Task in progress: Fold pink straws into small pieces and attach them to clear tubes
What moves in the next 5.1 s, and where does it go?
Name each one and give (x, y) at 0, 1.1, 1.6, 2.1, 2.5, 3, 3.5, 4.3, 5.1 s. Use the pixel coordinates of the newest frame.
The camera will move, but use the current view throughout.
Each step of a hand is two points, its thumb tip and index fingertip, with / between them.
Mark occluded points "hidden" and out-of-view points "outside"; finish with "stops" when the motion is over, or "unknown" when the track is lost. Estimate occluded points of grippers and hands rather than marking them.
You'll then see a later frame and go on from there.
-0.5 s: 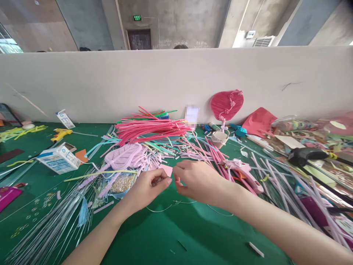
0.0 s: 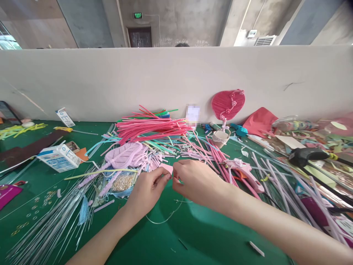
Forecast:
thin clear looped tube: (164, 221) (168, 213) (166, 213) (165, 206) (169, 201) (175, 199) stops
right hand: (179, 177)/(178, 181) (178, 170)/(176, 180) (173, 182)/(177, 189) (176, 184)/(179, 186) (178, 183)/(184, 185) (177, 178)/(180, 183) (174, 174)/(173, 181) (173, 176)/(169, 181) (176, 173)/(175, 184)

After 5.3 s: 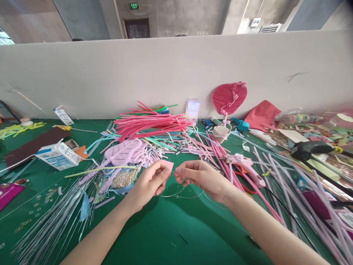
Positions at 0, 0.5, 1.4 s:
thin clear looped tube: (173, 196) (175, 209) (174, 214)

